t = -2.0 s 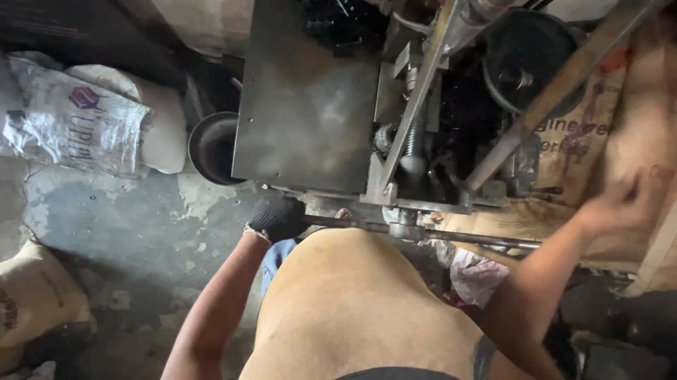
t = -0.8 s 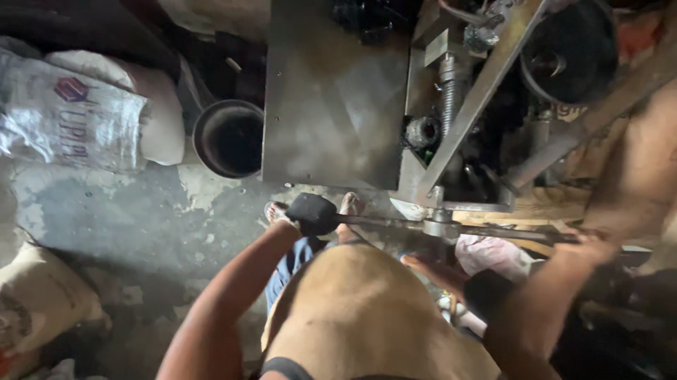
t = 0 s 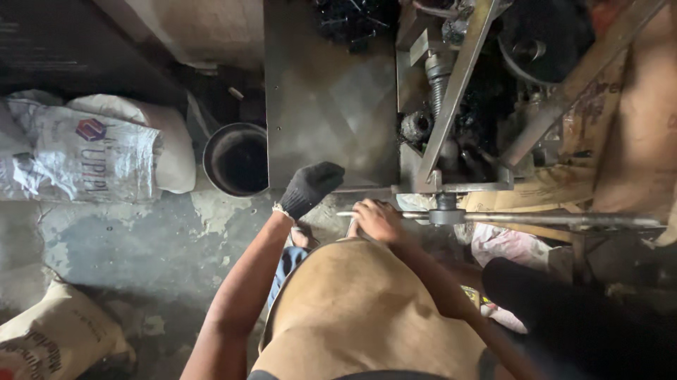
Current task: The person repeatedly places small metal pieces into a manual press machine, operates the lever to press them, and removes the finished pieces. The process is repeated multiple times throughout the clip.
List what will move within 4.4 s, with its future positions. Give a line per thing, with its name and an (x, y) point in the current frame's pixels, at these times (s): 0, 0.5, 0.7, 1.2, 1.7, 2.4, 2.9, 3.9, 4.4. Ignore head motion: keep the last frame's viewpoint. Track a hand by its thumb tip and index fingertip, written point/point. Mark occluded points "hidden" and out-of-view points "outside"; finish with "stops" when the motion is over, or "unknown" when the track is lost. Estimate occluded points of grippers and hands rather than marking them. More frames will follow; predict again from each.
long steel screw handle bar: (497, 218) (485, 220) (506, 226) (505, 234) stops
thick metal mold block: (423, 46) (423, 46) (423, 46) (440, 43) (428, 48) (328, 139) (345, 121) (323, 142) (303, 147)
metal mold plate with six cavities: hidden hidden hidden hidden hidden (327, 158) (334, 161) (345, 147) (345, 147)
left hand: (341, 180)/(341, 171) (341, 189)/(343, 179) (342, 184)/(344, 175) (433, 82)/(423, 61) (429, 49)/(410, 33) (338, 165)/(315, 120) (355, 121)/(346, 100) (335, 169)/(320, 112) (308, 180)/(272, 119)
right hand: (365, 214)/(367, 210) (527, 206)/(527, 205) (558, 196)/(556, 192) (510, 39)/(505, 45) (473, 57)/(467, 56) (456, 158)/(459, 156) (459, 158)/(462, 155) (414, 181)/(413, 178) (357, 144)/(363, 140)

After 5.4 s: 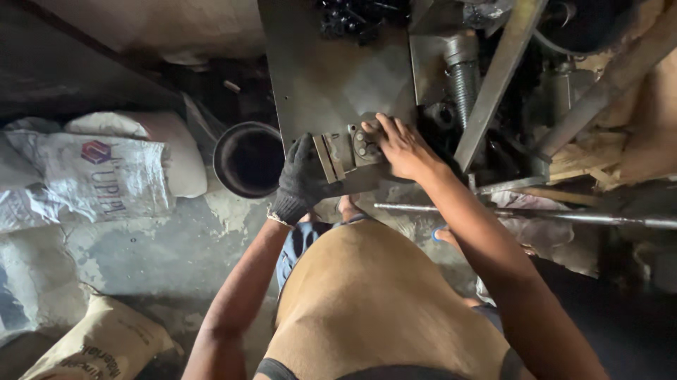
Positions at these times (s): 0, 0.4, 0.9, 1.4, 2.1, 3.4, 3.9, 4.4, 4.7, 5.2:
long steel screw handle bar: (540, 214) (540, 214) (540, 214) (540, 214) (540, 214) (530, 199) (419, 211) (504, 199) (528, 201) (515, 216)
thick metal mold block: (332, 155) (331, 152) (353, 147) (414, 61) (435, 32) (447, 26) stops
metal mold plate with six cavities: (366, 146) (357, 152) (359, 153) (416, 72) (431, 43) hidden hidden hidden hidden hidden
left hand: (342, 185)/(310, 135) (336, 179)/(312, 129) (361, 174)/(337, 137) (418, 81)/(395, 61) (425, 41)/(419, 33) (382, 109)/(383, 92) (327, 167)/(326, 151) (340, 172)/(342, 163) (407, 216)/(411, 190) (391, 223)/(385, 214)
right hand: (395, 156)/(367, 122) (366, 176)/(347, 136) (400, 169)/(402, 137) (503, 141)/(509, 134) (493, 144)/(499, 147) (580, 203)/(595, 191) (447, 217)/(448, 213) (585, 213)/(569, 218) outside (671, 187)/outside

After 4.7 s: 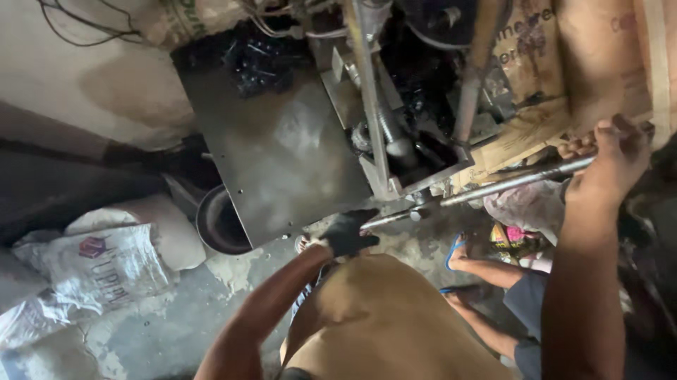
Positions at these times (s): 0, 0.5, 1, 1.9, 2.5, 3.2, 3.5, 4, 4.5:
long steel screw handle bar: (487, 190) (487, 206) (426, 215) (406, 216) (397, 210) (400, 212) (404, 212) stops
small valve control lever: hidden hidden hidden (479, 70) (476, 101) (481, 67) stops
left hand: (374, 242)/(373, 215) (373, 250)/(366, 243) (322, 258)/(314, 255) (363, 244)/(360, 244) (357, 244)/(355, 242) (363, 247)/(363, 244) (366, 246)/(366, 243) (374, 240)/(369, 240) (380, 243)/(369, 246)
right hand: (601, 131)/(616, 126) (595, 139)/(599, 136) (559, 137)/(546, 138) (548, 118)/(543, 111) (478, 102)/(479, 99) (485, 70)/(480, 54) stops

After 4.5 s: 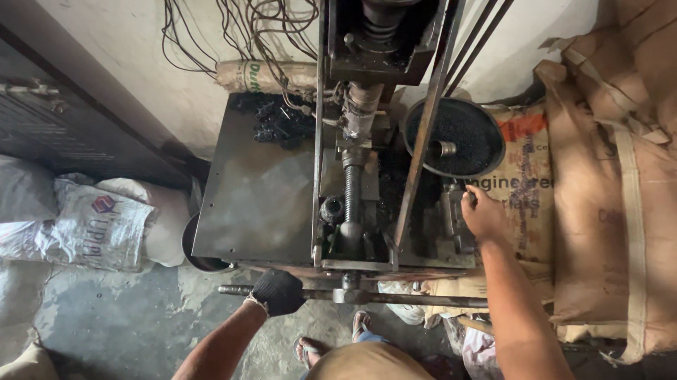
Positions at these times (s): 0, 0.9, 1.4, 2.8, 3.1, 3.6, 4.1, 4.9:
long steel screw handle bar: (352, 297) (354, 294) (362, 300) (366, 286) (366, 291) (363, 307) (371, 300) (436, 312)
small valve control lever: (468, 194) (474, 199) (478, 195) (494, 240) (471, 185) (473, 181) (473, 181) hidden
left hand: (302, 299)/(292, 297) (300, 297)/(292, 296) (302, 295)/(294, 296) (280, 289)/(276, 281) (275, 282)/(266, 281) (270, 281)/(266, 281) (273, 284)/(270, 281) (286, 289)/(281, 289)
right hand: (465, 195)/(468, 185) (471, 200)/(475, 189) (481, 196)/(478, 189) (501, 244)/(502, 234) (477, 188)/(471, 182) (401, 121)/(398, 115) (526, 144)/(532, 135) (589, 290)/(559, 294)

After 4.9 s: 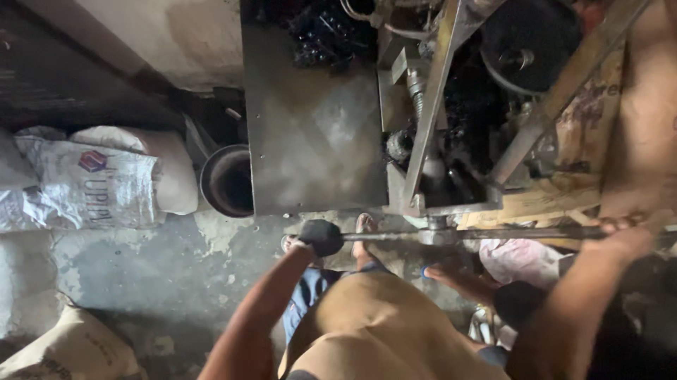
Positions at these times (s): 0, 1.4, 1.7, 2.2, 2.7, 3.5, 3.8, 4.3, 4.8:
long steel screw handle bar: (476, 233) (495, 248) (508, 243) (496, 253) stops
thick metal mold block: (406, 65) (406, 65) (406, 65) (392, 72) (374, 82) (314, 164) (318, 148) (336, 161) (335, 164)
metal mold plate with six cavities: hidden hidden hidden hidden hidden (317, 173) (321, 177) (336, 168) (336, 168)
left hand: (339, 241)/(332, 240) (321, 207)/(323, 199) (340, 184)/(341, 176) (405, 64)/(380, 43) (373, 81)/(361, 58) (327, 180)/(292, 137) (324, 156)/(311, 130) (347, 186)/(354, 133) (341, 185)/(352, 137)
right hand: (666, 215)/(634, 219) (594, 232)/(582, 232) (655, 230)/(635, 216) (442, 64)/(442, 75) (475, 79)/(468, 78) (444, 176)/(446, 175) (444, 175)/(446, 173) stops

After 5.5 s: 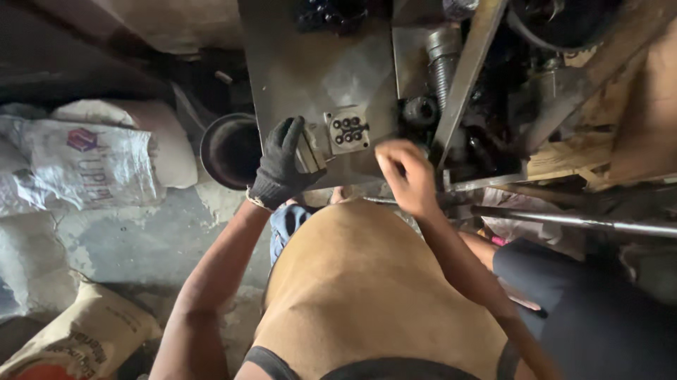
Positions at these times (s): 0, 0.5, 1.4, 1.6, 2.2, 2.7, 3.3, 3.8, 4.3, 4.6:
long steel screw handle bar: (534, 218) (534, 218) (534, 218) (534, 218) (534, 218) (534, 218) (534, 218) (534, 218) (534, 218) (524, 198)
thick metal mold block: (310, 150) (308, 144) (312, 144) (313, 145) (320, 145) (370, 75) (414, 21) (419, 25) (432, 26) (427, 20)
metal mold plate with six cavities: (347, 130) (347, 130) (348, 134) (351, 134) (335, 150) (378, 84) (415, 33) hidden hidden hidden
black molded plastic cluster: (348, 130) (346, 128) (322, 6) (322, 6) (322, 6) (322, 6) hidden hidden hidden hidden
left hand: (323, 173)/(297, 117) (320, 180)/(275, 121) (323, 177)/(300, 129) (323, 175)/(293, 125) (321, 176)/(312, 125) (378, 99)/(358, 76) (409, 36)/(389, 9) (413, 36)/(403, 34) (410, 49)/(405, 31) (349, 119)/(350, 103)
right hand: (385, 162)/(387, 155) (364, 128)/(369, 126) (377, 145)/(349, 112) (374, 148)/(344, 111) (336, 167)/(340, 126) (476, 147)/(485, 136) (471, 143)/(476, 140) (475, 142)/(481, 143) (485, 136)/(486, 133) (537, 203)/(548, 193)

